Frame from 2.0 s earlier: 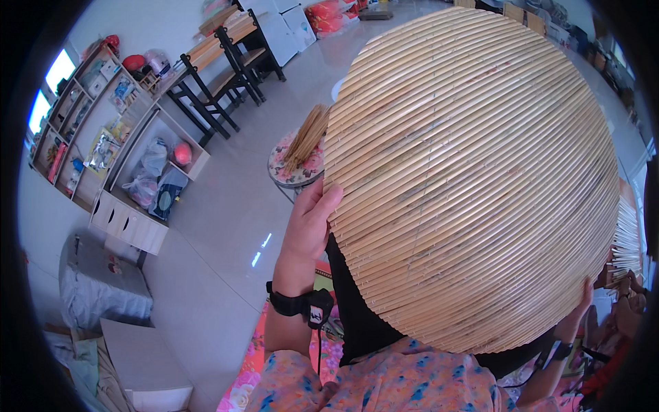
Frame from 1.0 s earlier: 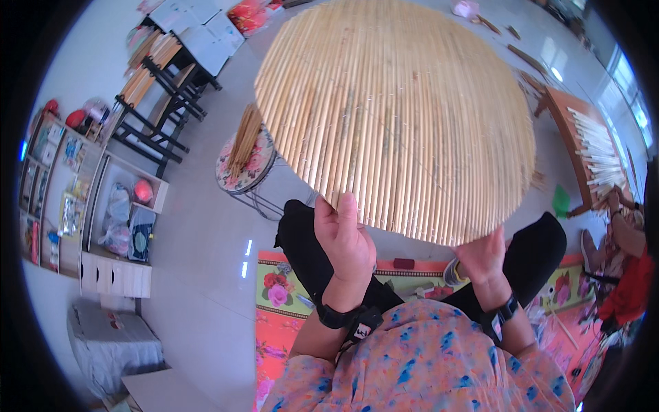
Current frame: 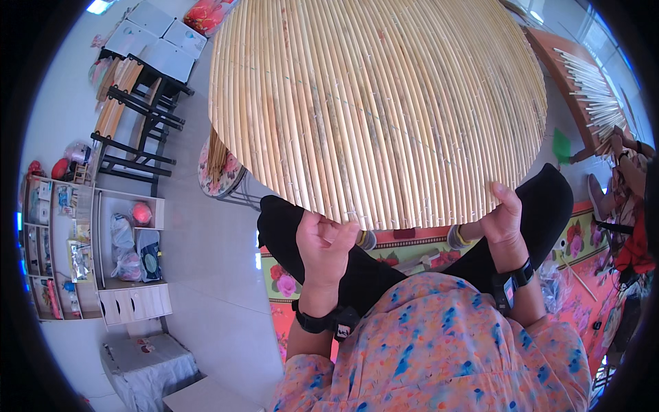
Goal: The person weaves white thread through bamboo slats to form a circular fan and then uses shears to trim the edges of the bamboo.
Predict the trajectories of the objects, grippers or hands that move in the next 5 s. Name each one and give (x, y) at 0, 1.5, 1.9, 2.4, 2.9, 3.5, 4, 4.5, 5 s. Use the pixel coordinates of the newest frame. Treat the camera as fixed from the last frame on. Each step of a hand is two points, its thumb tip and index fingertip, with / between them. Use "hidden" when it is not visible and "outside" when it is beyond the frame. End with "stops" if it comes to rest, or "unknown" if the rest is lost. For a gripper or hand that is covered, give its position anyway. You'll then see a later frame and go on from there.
round bamboo slat mat: (377, 101) (374, 82) (378, 77) (375, 74) (374, 74) (361, 78) (359, 91) (369, 138) (322, 76)
left hand: (351, 224)/(334, 189) (300, 209)/(292, 172) (288, 208)/(282, 176) (286, 212)/(278, 179) (257, 196)/(255, 161) (285, 217)/(265, 182) (211, 213)/(238, 178) (259, 221)/(263, 196) (301, 207)/(288, 177)
right hand: (496, 183)/(480, 158) (525, 192)/(509, 161) (531, 192)/(516, 161) (533, 193)/(517, 162) (536, 200)/(519, 164) (526, 155)/(504, 146) (529, 163)/(503, 152) (531, 146)/(505, 137) (452, 223)/(432, 188)

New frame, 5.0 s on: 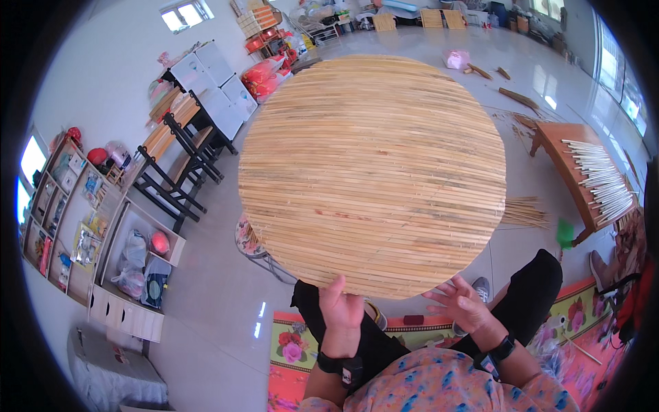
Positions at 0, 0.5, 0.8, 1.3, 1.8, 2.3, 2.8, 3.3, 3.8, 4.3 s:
round bamboo slat mat: (372, 177) (391, 181) (405, 184) (412, 173) (413, 161) (426, 182) (430, 173) (423, 178) (405, 173) (407, 170)
left hand: (339, 277)/(330, 252) (359, 288)/(359, 261) (296, 277)/(326, 247) (328, 287)/(326, 255) (291, 280)/(297, 251) (286, 288)/(288, 264) (278, 283)/(287, 261) (233, 241)/(258, 228) (248, 249)/(265, 237) (247, 245)/(263, 233)
right hand: (457, 300)/(443, 274) (443, 277)/(433, 260) (468, 285)/(455, 265) (491, 286)/(477, 260) (523, 249)/(497, 235) (550, 190)/(520, 191) (551, 198)/(528, 200) (554, 206)/(533, 206) (538, 211)/(527, 207) (540, 212)/(534, 203)

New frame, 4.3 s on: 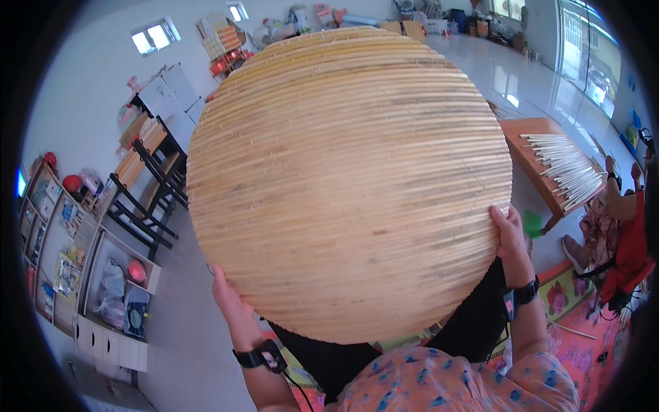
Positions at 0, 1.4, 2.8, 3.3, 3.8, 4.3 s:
round bamboo slat mat: (349, 185) (323, 195) (377, 225) (404, 219) (398, 228) (375, 257)
left hand: (212, 267)/(226, 256) (264, 257)/(274, 259) (355, 267)/(350, 270) (378, 264)/(370, 262) (362, 255)/(350, 249) (362, 270)/(353, 252)
right hand: (491, 208)/(486, 200) (455, 231)/(449, 226) (395, 275)/(386, 245) (426, 239)/(431, 199) (438, 226)/(446, 186) (398, 264)/(396, 246)

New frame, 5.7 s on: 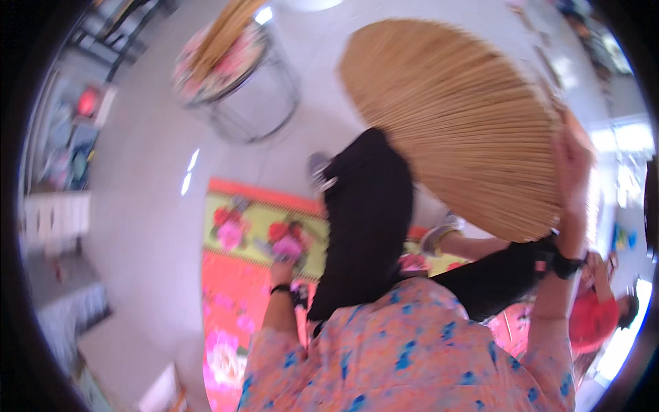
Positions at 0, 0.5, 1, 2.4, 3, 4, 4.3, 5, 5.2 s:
round bamboo slat mat: (458, 129) (485, 131) (496, 138) (508, 130) (510, 127) (501, 134) stops
green-handled scissors: (276, 252) (268, 252) (236, 196) (403, 196) (414, 202) (392, 220) (397, 219) stops
left hand: (290, 260)/(288, 260) (271, 253)/(277, 255) (289, 233)/(263, 205) (364, 252)/(393, 210) (375, 259)/(414, 213) (358, 273)/(384, 232) (362, 272)/(387, 233) (363, 279)/(389, 238) (364, 281)/(390, 240)
right hand: (549, 130)/(549, 127) (525, 147)/(528, 129) (525, 162)/(528, 141) (519, 174)/(531, 157) (519, 178)/(529, 157) (513, 191)/(525, 168) stops

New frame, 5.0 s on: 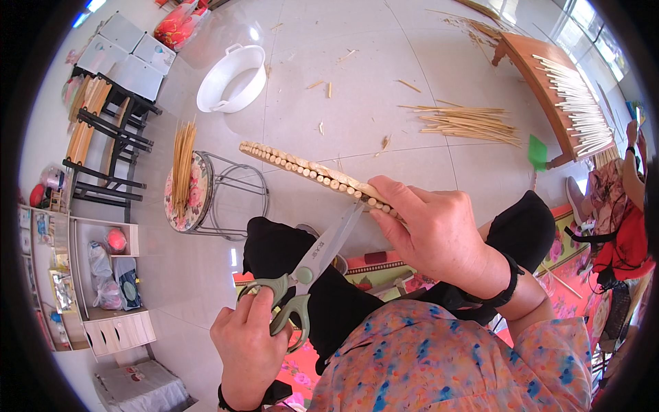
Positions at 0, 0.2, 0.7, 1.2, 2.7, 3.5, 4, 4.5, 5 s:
green-handled scissors: (304, 276) (303, 278) (301, 278) (301, 277) (301, 269) (298, 273) (259, 269) (315, 265) (311, 270)
left hand: (281, 323)/(270, 295) (280, 324)/(269, 296) (280, 326)/(267, 298) (280, 326)/(267, 297) (277, 314)/(266, 285) (270, 322)/(262, 294) (306, 295)/(285, 274) (297, 310)/(280, 287) (288, 318)/(274, 292)
right hand: (378, 215)/(381, 188) (377, 216)/(380, 188) (375, 215)/(380, 187) (375, 215)/(380, 188) (376, 219)/(374, 187) (382, 224)/(375, 193) (378, 200)/(378, 171) (377, 207)/(380, 179) (375, 218)/(376, 186)

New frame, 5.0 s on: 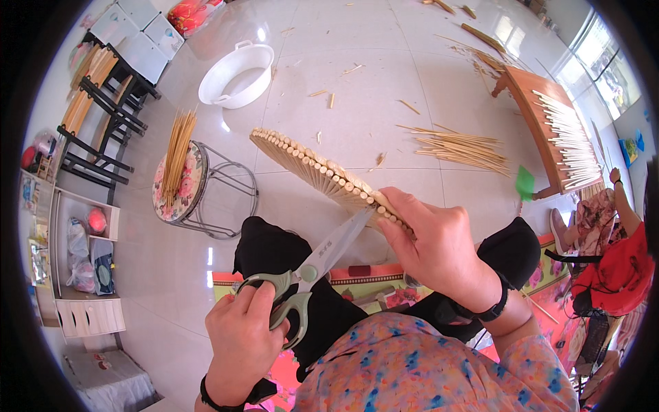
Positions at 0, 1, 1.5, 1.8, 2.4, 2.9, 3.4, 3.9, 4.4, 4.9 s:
round bamboo slat mat: (332, 179) (331, 183) (331, 185) (333, 182) (338, 180) (337, 181) (338, 182) (338, 182) (358, 190) (374, 184)
green-handled scissors: (308, 274) (283, 293) (307, 286) (306, 281) (305, 281) (302, 279) (301, 281) (270, 278) (299, 208) (329, 234)
left hand: (279, 321)/(269, 293) (284, 320)/(272, 297) (277, 321)/(270, 299) (274, 320)/(268, 298) (273, 320)/(265, 297) (268, 314)/(260, 293) (266, 321)/(259, 292) (293, 310)/(272, 289) (341, 259)/(315, 236) (332, 276)/(313, 236)

